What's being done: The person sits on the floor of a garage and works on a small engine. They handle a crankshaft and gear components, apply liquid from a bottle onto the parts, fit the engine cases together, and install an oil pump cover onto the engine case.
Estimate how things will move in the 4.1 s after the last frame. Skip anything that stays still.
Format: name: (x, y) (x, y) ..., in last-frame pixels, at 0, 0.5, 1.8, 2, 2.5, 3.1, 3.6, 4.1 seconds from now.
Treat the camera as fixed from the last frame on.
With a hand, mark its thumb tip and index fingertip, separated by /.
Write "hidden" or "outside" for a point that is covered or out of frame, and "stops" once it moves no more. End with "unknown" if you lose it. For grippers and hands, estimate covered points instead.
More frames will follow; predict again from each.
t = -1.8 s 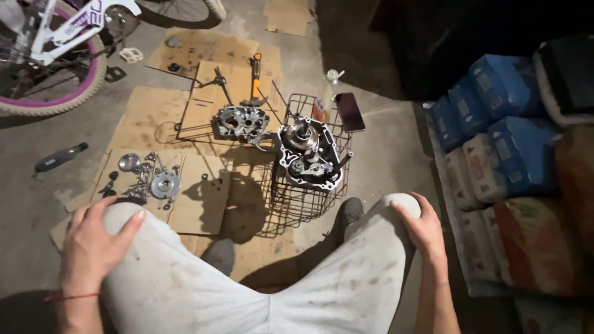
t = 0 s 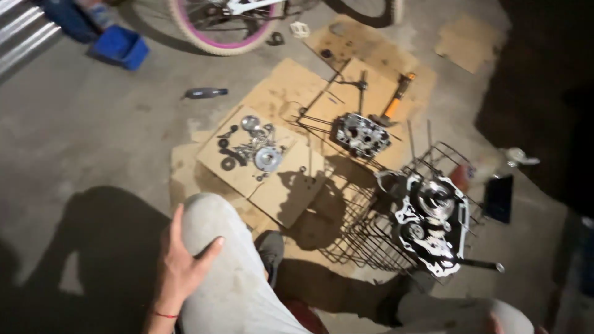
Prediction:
left hand: (222, 242)/(180, 207) (211, 209)/(199, 193) (208, 197)/(201, 188) (211, 197)/(203, 188) (212, 196)/(205, 188) (210, 201)/(203, 187) (202, 253)/(178, 225) (200, 271)/(174, 242)

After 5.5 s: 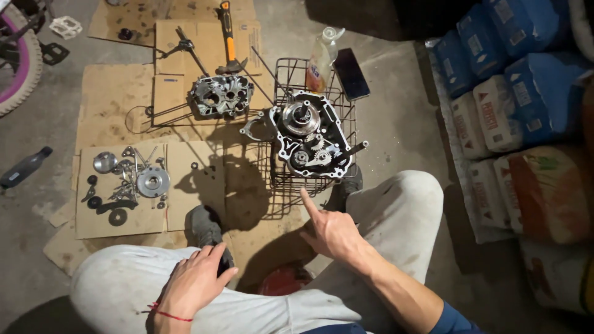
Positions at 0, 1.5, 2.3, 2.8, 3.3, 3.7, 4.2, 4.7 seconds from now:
crankshaft with connecting rod: (301, 118) (301, 118) (301, 118) (301, 118) (291, 128) (293, 123) (291, 123) (286, 120)
left hand: (232, 270)/(222, 243) (234, 271)/(223, 246) (238, 253)/(232, 226) (272, 99)/(273, 103) (278, 102)/(279, 104) (260, 95)/(261, 93) (261, 93)/(263, 92) (253, 88)/(252, 87)
right hand: (303, 235)/(305, 190) (301, 209)/(302, 161) (318, 218)/(309, 190) (334, 110)/(338, 116) (314, 116)/(323, 120) (319, 117)/(321, 114) (322, 109)/(326, 110) (327, 105)/(332, 110)

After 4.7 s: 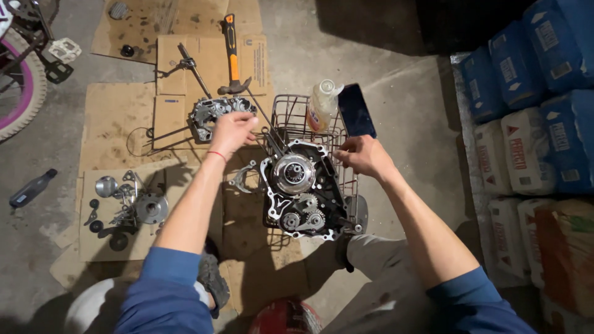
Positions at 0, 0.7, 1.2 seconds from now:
left hand: (254, 122)/(254, 118) (111, 251)/(102, 238) (82, 289)/(74, 280)
right hand: (335, 153)/(340, 156) (353, 156)/(358, 156) (350, 170)/(342, 163)

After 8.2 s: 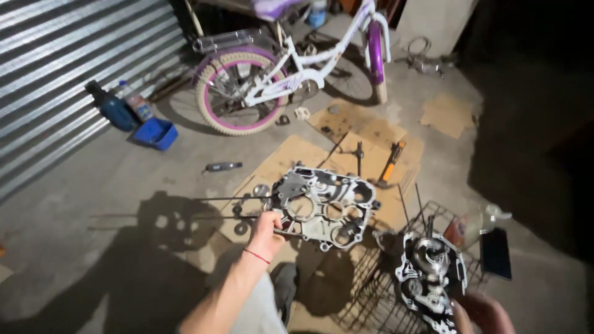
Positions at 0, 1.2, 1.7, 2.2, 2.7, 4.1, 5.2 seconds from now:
empty crankcase half with long studs: (323, 208) (294, 288) (280, 297) (287, 299) (292, 299) (286, 311) (297, 305)
oil pump with brown gear: (295, 185) (284, 251) (278, 254) (286, 256) (287, 257) (300, 258) (300, 262)
left hand: (278, 220)/(272, 221) (248, 273)/(258, 260) (246, 269)/(235, 248) (272, 258)/(268, 250) (282, 271)/(285, 238) (310, 249)/(304, 241) (289, 279)/(317, 256)
right hand: (450, 313)/(464, 297) (347, 302)/(355, 284) (293, 276)/(294, 266) (297, 280)/(296, 267) (300, 278)/(300, 266) (298, 280)/(297, 271) (323, 290)/(344, 259)

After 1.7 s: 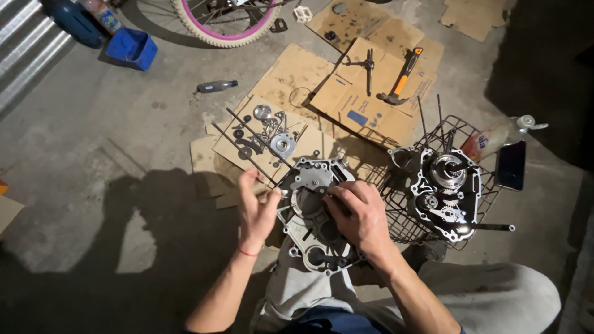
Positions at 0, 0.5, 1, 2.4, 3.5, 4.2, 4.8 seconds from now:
empty crankcase half with long studs: (317, 218) (326, 220) (333, 221) (325, 231) (338, 226) (338, 228) (332, 235)
oil pump with brown gear: (315, 177) (323, 179) (325, 180) (338, 182) (336, 187) (335, 189) (326, 181)
left hand: (278, 191)/(266, 170) (307, 181)/(304, 172) (317, 194)/(324, 161) (348, 175)/(341, 166) (323, 203)/(356, 182) (325, 205)/(354, 182) (308, 195)/(326, 139)
right hand: (328, 200)/(332, 189) (334, 204)/(334, 191) (336, 202)/(338, 190) (336, 204)/(336, 194) (360, 215)/(386, 185) (359, 217)/(368, 188) (322, 199)/(341, 156)

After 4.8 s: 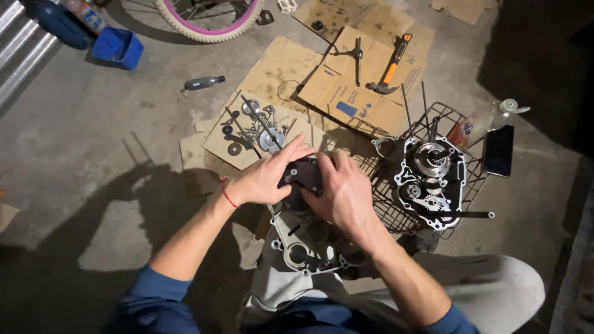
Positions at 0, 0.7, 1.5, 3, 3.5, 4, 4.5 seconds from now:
oil pump with brown gear: (304, 173) (309, 174) (313, 162) (325, 194) (308, 172) (316, 172) (310, 160)
left hand: (288, 188)/(303, 131) (292, 182)/(304, 158) (298, 174)/(298, 135) (320, 213)/(360, 187) (281, 133)/(331, 145) (292, 136)/(335, 149) (286, 144)/(320, 129)
right hand: (301, 192)/(318, 148) (306, 194)/(319, 157) (316, 187)/(330, 151) (355, 202)/(341, 187) (355, 154)/(325, 168) (348, 154)/(317, 174) (335, 176)/(326, 176)

